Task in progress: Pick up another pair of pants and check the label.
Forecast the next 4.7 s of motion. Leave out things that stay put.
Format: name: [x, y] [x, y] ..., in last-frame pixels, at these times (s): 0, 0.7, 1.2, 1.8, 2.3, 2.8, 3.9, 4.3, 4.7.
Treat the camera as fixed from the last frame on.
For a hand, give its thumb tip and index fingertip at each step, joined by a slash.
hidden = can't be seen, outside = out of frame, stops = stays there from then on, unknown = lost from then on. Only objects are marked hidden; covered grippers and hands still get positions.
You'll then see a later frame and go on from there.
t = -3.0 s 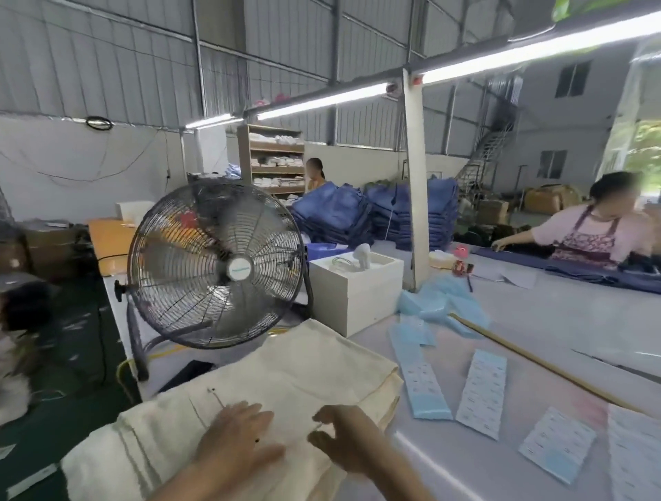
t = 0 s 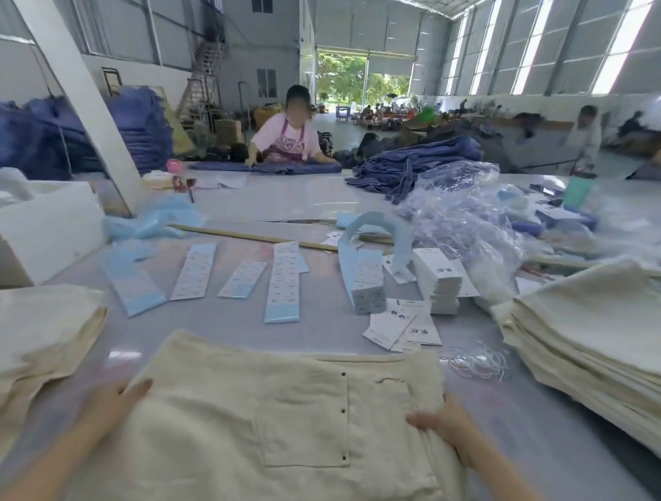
cream pants: [284, 429] [284, 437] [313, 439] [284, 438] [248, 438] [228, 435] [236, 436] [240, 433] [246, 423]
left hand: [155, 378]/[146, 392] [160, 415]/[137, 399] [181, 420]/[154, 407] [136, 397]/[108, 400] [181, 397]/[166, 372] [296, 416]/[296, 405] [341, 407]/[348, 427] [349, 408]/[343, 419] [331, 418]/[341, 422]
right hand: [407, 425]/[415, 401] [369, 427]/[411, 422] [425, 402]/[430, 390] [403, 406]/[407, 397] [374, 401]/[396, 393] [379, 436]/[381, 412] [374, 407]/[384, 406] [334, 468]/[335, 458] [359, 422]/[377, 413]

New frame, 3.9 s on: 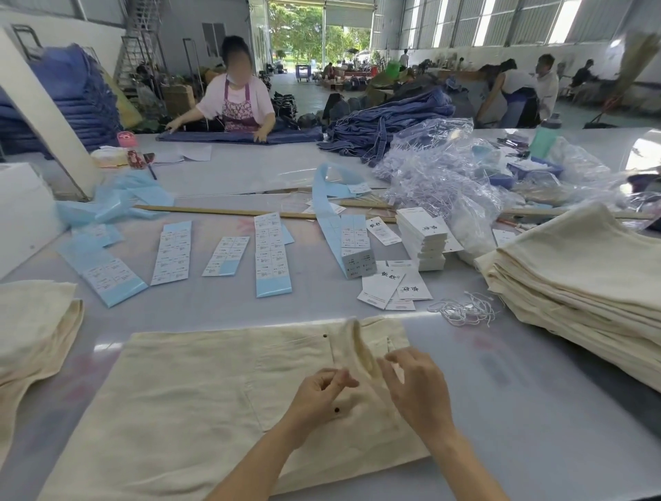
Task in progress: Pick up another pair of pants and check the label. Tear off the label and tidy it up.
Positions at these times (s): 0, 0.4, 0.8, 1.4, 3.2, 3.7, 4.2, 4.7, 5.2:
cream pants: [243, 408] [246, 405] [249, 397] [253, 394] stops
left hand: [348, 368]/[357, 384] [355, 367]/[351, 378] [339, 379]/[349, 381] [358, 357]/[362, 372] unknown
right hand: [380, 363]/[389, 360] [348, 422]/[349, 413] [367, 378]/[382, 368] [391, 360]/[382, 370] unknown

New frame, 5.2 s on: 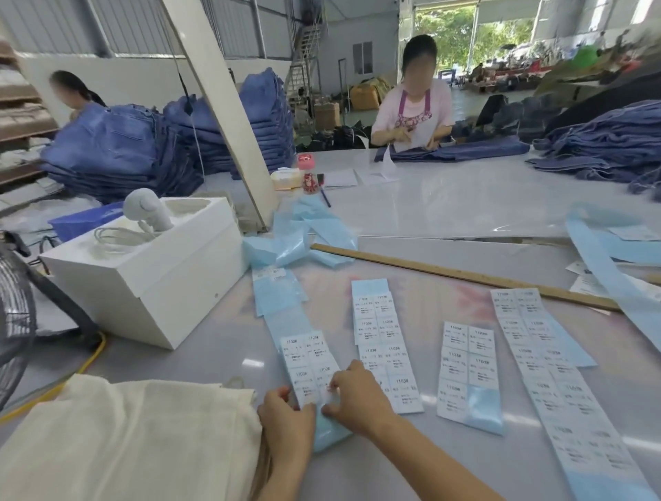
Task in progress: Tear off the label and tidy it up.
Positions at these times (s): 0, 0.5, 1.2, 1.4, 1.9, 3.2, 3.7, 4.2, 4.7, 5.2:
small white sticker label: hidden hidden hidden hidden [302, 399] outside outside outside outside hidden
left hand: [311, 405]/[299, 395] [314, 423]/[327, 401] [310, 400]/[281, 381] [306, 400]/[276, 381] [302, 404]/[270, 386] unknown
right hand: [322, 400]/[332, 378] [300, 396]/[293, 388] [309, 403]/[303, 401] [312, 404]/[311, 407] [311, 392]/[311, 401] outside outside outside outside outside

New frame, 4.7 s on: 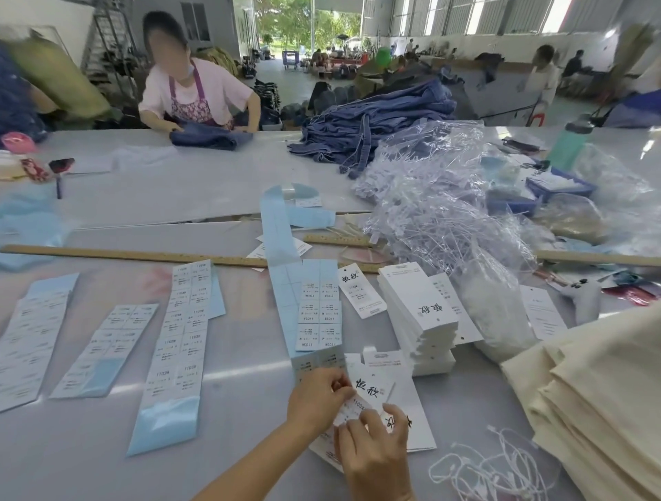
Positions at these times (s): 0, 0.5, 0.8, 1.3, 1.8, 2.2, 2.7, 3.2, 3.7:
white printed hang tag: [356, 405] [362, 399] [362, 401] [356, 409] [367, 411] [372, 447] [387, 425] [391, 473] [378, 441]
left hand: [353, 386]/[352, 392] [358, 375]/[355, 375] [357, 379]/[353, 379] [340, 414]/[347, 397] [372, 425]/[352, 414] [340, 413]/[341, 433] [396, 444]/[380, 455] [389, 408]/[367, 413] [348, 378]/[350, 387]
right hand: [356, 421]/[356, 435] [363, 406]/[358, 427] [365, 410]/[359, 426] [351, 420]/[349, 416] [421, 442]/[408, 423] [414, 450]/[402, 435] [394, 408]/[401, 438] [390, 416]/[405, 444] [399, 418]/[397, 431]

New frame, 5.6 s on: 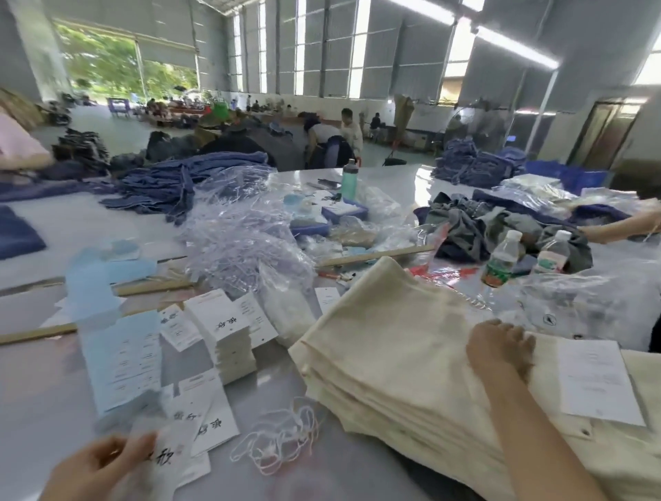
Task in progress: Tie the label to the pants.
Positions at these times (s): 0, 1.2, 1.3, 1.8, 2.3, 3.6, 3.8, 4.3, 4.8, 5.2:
white printed hang tag: [155, 455] [156, 486] [154, 488] [143, 489] outside outside outside hidden outside outside
white tag string: hidden hidden [275, 415] [215, 402] outside outside outside outside outside outside
left hand: [183, 421]/[164, 438] [162, 435]/[157, 452] [160, 437]/[152, 456] [154, 432]/[157, 435] outside outside outside outside outside outside
right hand: [490, 336]/[503, 326] [281, 394]/[272, 388] [274, 399]/[271, 395] [222, 402]/[209, 403] outside outside outside unknown

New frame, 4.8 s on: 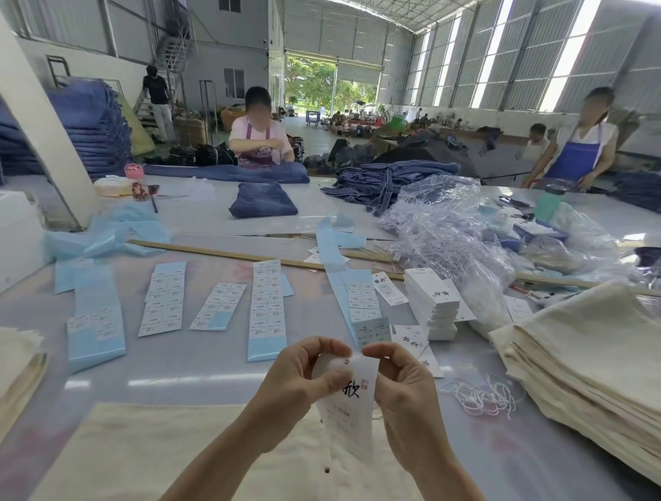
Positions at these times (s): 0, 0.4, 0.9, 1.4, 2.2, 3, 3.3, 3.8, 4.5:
white printed hang tag: [348, 405] [349, 424] [361, 462] [336, 494] [269, 479] [359, 470] [361, 466] [373, 443] [371, 440]
white tag string: [362, 355] [409, 377] [367, 412] [353, 434] [331, 447] [371, 417] [373, 413] [368, 405] [355, 394]
left hand: [361, 373]/[352, 355] [355, 384]/[357, 369] [352, 419]/[370, 410] [335, 446]/[350, 439] [300, 416]/[291, 433] [369, 410]/[367, 412] [369, 404]/[362, 404] [359, 405]/[358, 404] [349, 390]/[345, 396]
right hand: [349, 373]/[359, 358] [357, 395]/[361, 378] [353, 433]/[357, 413] [342, 461]/[348, 444] [344, 473]/[353, 477] [372, 424]/[366, 418] [370, 413]/[387, 408] [359, 408]/[381, 403] [347, 396]/[346, 389]

